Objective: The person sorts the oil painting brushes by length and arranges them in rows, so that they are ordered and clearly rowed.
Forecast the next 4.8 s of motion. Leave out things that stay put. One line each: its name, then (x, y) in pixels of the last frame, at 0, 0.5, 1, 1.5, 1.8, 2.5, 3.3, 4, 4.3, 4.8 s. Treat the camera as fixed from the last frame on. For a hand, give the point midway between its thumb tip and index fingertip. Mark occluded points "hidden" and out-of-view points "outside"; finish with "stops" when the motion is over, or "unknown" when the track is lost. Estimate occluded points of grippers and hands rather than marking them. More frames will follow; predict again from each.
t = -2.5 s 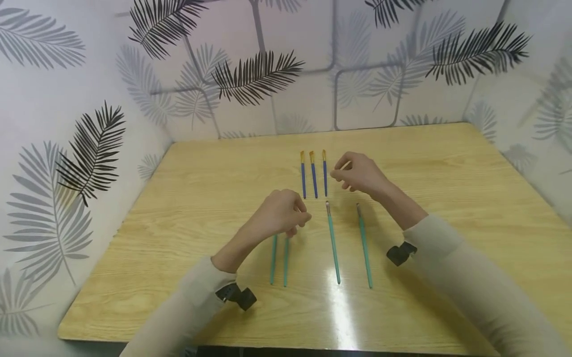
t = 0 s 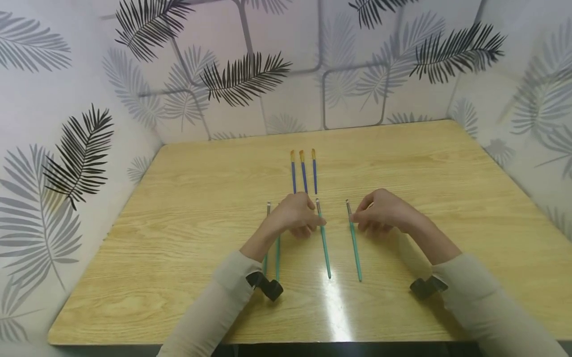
long teal flat paintbrush: (324, 238) (324, 238) (324, 239) (321, 237) (321, 237) (321, 237) (318, 235) (309, 232) (302, 231) (293, 229)
long teal paintbrush: (354, 240) (354, 240) (355, 240) (355, 240) (355, 240) (356, 238) (349, 227) (345, 219) (341, 219) (334, 220)
left hand: (315, 217) (321, 227) (322, 227) (319, 225) (318, 224) (316, 221) (317, 212) (307, 208) (301, 207) (293, 205)
right hand: (350, 217) (349, 223) (349, 226) (350, 226) (350, 227) (351, 225) (342, 212) (338, 205) (335, 205) (329, 206)

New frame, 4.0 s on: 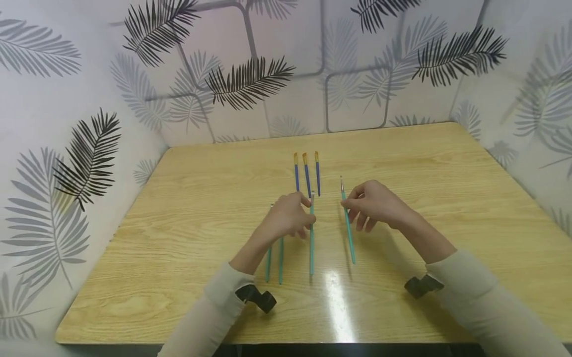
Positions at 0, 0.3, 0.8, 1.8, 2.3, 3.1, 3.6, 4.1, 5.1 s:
long teal flat paintbrush: (312, 233) (305, 233) (297, 230) (291, 240) stops
long teal paintbrush: (348, 220) (344, 221) (338, 221) (333, 225) (332, 226) (329, 228) (323, 233) (317, 234) (312, 239)
left hand: (311, 210) (305, 208) (296, 207) (290, 216) (289, 228) (289, 226) (286, 223) (278, 216) (259, 225)
right hand: (341, 207) (338, 206) (332, 207) (327, 210) (325, 211) (323, 213) (317, 218) (313, 219) (309, 223)

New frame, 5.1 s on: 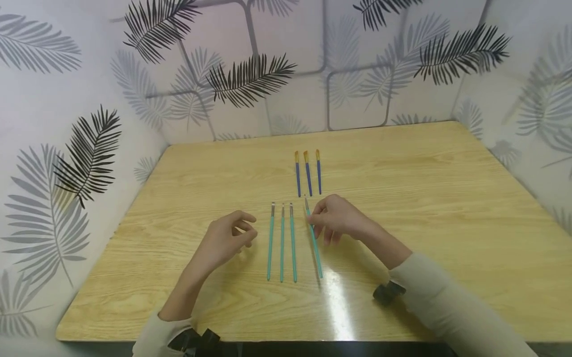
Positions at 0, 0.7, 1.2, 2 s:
long teal paintbrush: (313, 237) (309, 242) (305, 241) (301, 241)

